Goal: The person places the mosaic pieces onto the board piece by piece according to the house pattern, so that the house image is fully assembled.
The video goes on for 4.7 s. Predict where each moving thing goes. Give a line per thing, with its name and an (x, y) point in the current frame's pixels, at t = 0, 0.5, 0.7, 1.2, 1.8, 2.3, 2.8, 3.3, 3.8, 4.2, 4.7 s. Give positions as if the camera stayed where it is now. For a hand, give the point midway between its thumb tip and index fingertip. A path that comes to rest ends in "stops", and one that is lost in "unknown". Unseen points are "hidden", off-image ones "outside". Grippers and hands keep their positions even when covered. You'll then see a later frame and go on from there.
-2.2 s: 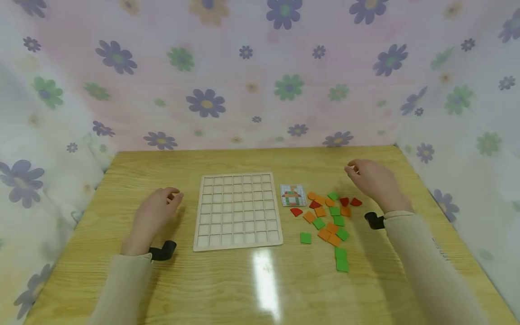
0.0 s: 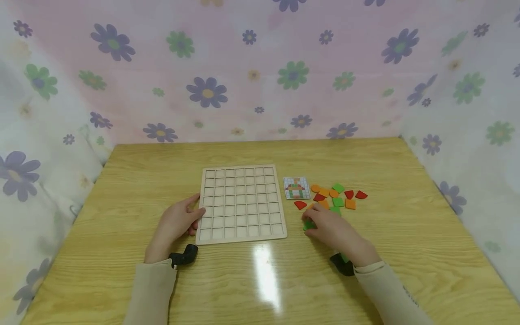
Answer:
green square tile: (309, 225) (305, 222) (305, 223) (297, 220) (271, 216) (252, 223) (247, 219) (235, 220) (219, 223) stops
right hand: (309, 231) (308, 226) (308, 226) (299, 224) (273, 220) (254, 223) (249, 219) (237, 218) (223, 222) stops

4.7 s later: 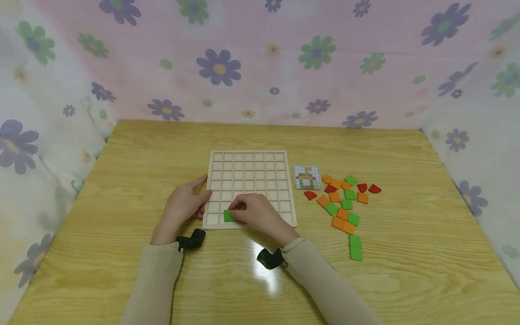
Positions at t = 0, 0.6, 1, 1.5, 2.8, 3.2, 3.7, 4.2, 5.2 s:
right hand: (232, 214) (240, 213) (240, 214) (240, 215) (240, 207) (241, 208) (264, 196) (298, 193) (328, 196)

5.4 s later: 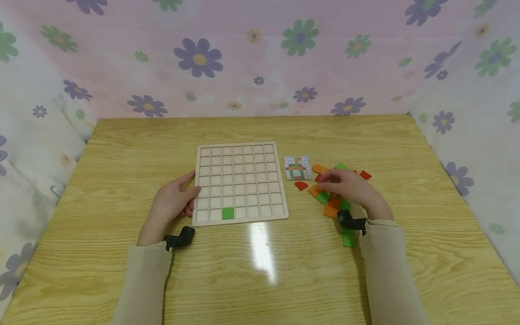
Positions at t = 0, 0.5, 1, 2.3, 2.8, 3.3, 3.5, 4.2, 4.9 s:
green square tile: (338, 193) (338, 193) (338, 191) (332, 189) (330, 188) (322, 182) (315, 181) (281, 182) (241, 194)
right hand: (324, 187) (340, 187) (341, 191) (334, 189) (335, 187) (326, 182) (320, 180) (283, 181) (244, 193)

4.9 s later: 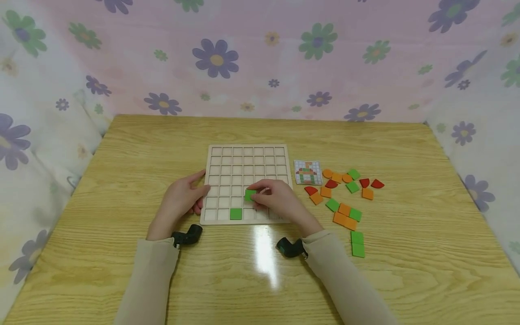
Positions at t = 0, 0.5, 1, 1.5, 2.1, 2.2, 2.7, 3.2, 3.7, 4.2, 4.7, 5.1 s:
green square tile: (250, 195) (240, 198) (235, 200) (235, 200) (235, 201) stops
right hand: (254, 195) (244, 196) (240, 198) (241, 198) (241, 199) (241, 199) (241, 199) (240, 200) (240, 201) (244, 208) (247, 217) (270, 210)

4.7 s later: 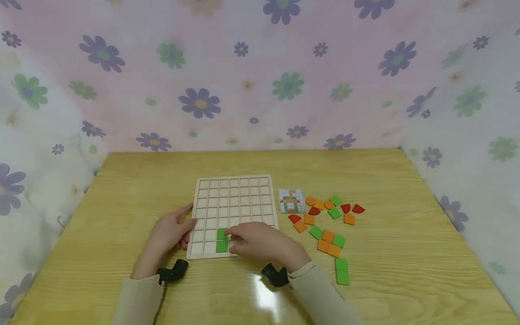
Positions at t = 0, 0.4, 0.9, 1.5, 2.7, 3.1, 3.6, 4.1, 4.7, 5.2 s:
green square tile: (336, 200) (336, 200) (336, 200) (336, 200) (335, 198) (335, 201) (330, 198) (316, 197) (273, 211) (243, 228)
right hand: (231, 244) (253, 236) (275, 219) (295, 208) (343, 198) (340, 201) (335, 196) (318, 194) (275, 209) (246, 226)

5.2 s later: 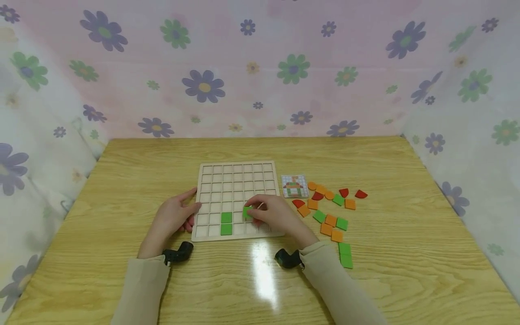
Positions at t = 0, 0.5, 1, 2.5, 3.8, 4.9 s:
green square tile: (247, 213) (239, 209) (230, 206) (225, 206) stops
right hand: (250, 211) (242, 208) (234, 203) (231, 203) (229, 203) (276, 184)

